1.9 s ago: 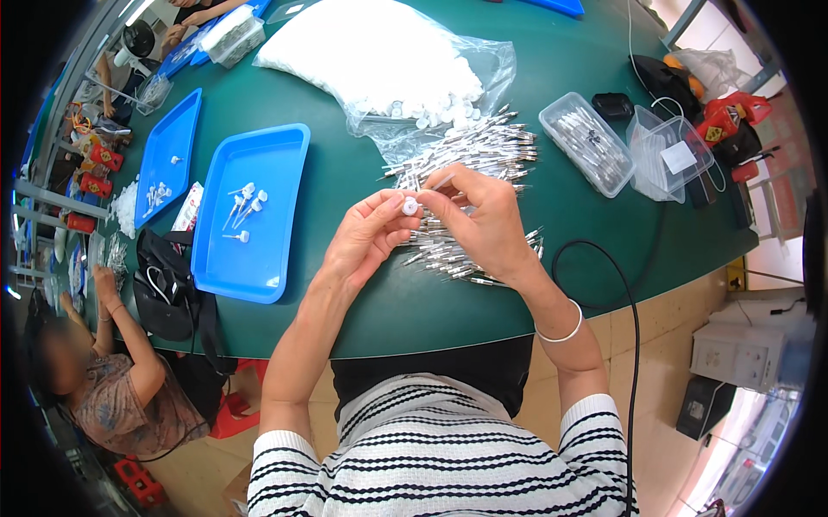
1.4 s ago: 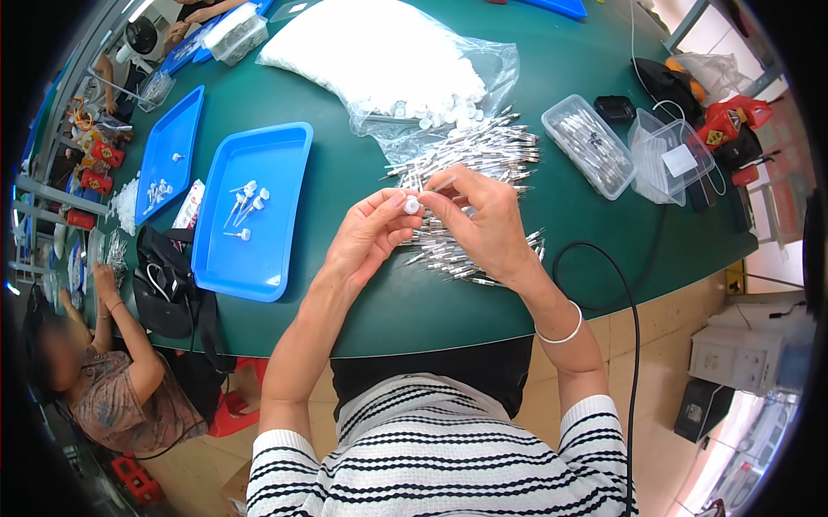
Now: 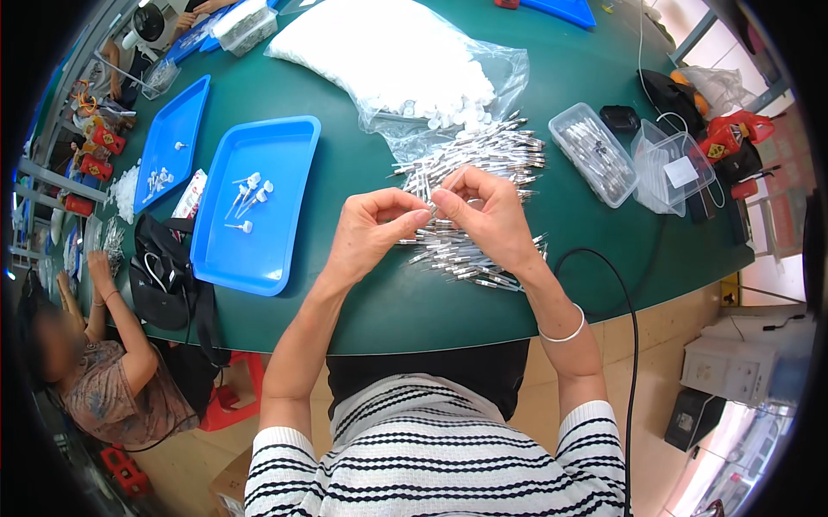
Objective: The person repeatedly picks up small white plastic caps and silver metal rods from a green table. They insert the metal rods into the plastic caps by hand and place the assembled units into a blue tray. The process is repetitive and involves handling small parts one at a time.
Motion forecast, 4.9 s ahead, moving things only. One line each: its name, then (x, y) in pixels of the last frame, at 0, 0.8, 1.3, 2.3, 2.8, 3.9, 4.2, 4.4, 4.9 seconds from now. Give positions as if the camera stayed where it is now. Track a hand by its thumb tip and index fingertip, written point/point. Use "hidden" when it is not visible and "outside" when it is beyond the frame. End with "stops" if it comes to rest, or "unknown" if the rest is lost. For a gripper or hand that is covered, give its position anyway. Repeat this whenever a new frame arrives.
left hand: (424, 214)/(426, 210) (423, 218)/(423, 211) (416, 218)/(419, 207) (408, 205)/(422, 194) stops

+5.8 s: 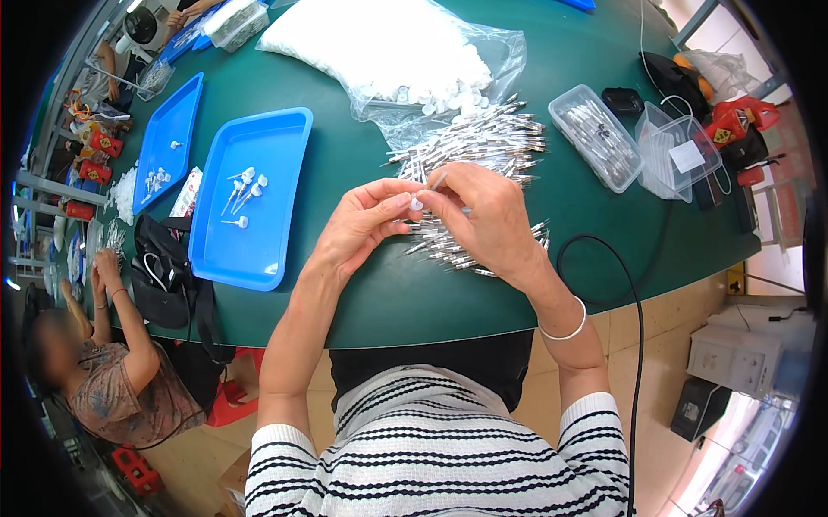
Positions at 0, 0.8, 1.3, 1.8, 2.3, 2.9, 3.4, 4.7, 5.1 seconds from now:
silver metal rod: (435, 185) (429, 189) (436, 181) (419, 177) (423, 180) (422, 186) (417, 178) (412, 175) (409, 177)
silver metal rod: (422, 181) (420, 179) (420, 178) (413, 175) (416, 178) (416, 183) (410, 178) (403, 176) (401, 179)
left hand: (405, 194)/(418, 187) (404, 194)/(417, 187) (402, 192)/(413, 183) (408, 197)/(404, 168) (409, 205)/(410, 186) (410, 210)/(410, 191) (410, 215)/(407, 193) (398, 199)/(392, 196) (399, 203)/(391, 205)
right hand: (427, 195)/(440, 193) (423, 201)/(432, 195) (425, 192)/(422, 190) (432, 195)/(433, 193) (433, 202)/(437, 199) (428, 204)/(436, 203) (427, 206)/(424, 212) (421, 204)/(421, 192) (419, 206)/(420, 192)

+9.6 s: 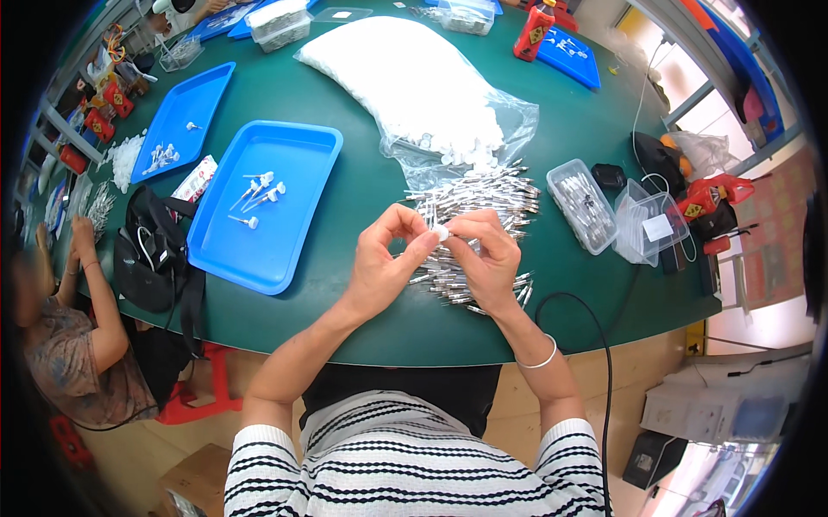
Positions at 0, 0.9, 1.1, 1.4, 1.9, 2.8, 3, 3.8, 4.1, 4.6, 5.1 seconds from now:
left hand: (432, 232)/(424, 236) (424, 227)/(427, 230) (423, 225)/(426, 233) (428, 234)/(424, 235) (421, 240)/(415, 234) (419, 244)/(418, 239) (425, 244)/(418, 227) (437, 255)/(439, 236) (438, 256)/(437, 239) (432, 245)/(424, 235) (431, 243)/(422, 242)
right hand: (441, 241)/(448, 229) (443, 243)/(448, 231) (445, 242)/(450, 229) (442, 244)/(448, 230) (444, 240)/(447, 231) (436, 252)/(445, 242) (441, 250)/(448, 240) (443, 255)/(445, 246) (442, 256)/(445, 249) (448, 249)/(452, 235) (445, 249)/(449, 237)

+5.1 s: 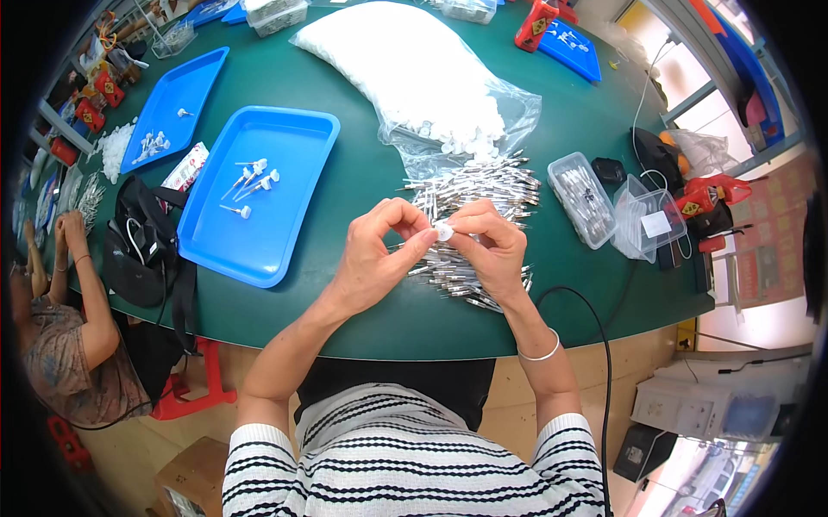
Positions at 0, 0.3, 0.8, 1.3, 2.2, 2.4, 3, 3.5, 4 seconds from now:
silver metal rod: hidden hidden hidden hidden hidden hidden hidden (495, 177) (480, 163)
left hand: (431, 235)/(422, 234) (428, 236)/(424, 236) (432, 238)/(426, 235) (431, 235)/(432, 235) (265, 161)/(259, 161) (249, 147)/(241, 146) (443, 181)/(431, 175) (470, 183)/(469, 178) (468, 168)/(465, 139)
right hand: (445, 241)/(450, 229) (442, 240)/(450, 228) (441, 244)/(448, 231) (445, 242)/(450, 231) (520, 187)/(518, 172) (535, 184)/(530, 170) (530, 208)/(524, 198) (490, 196)/(479, 185) (479, 174)/(475, 169)

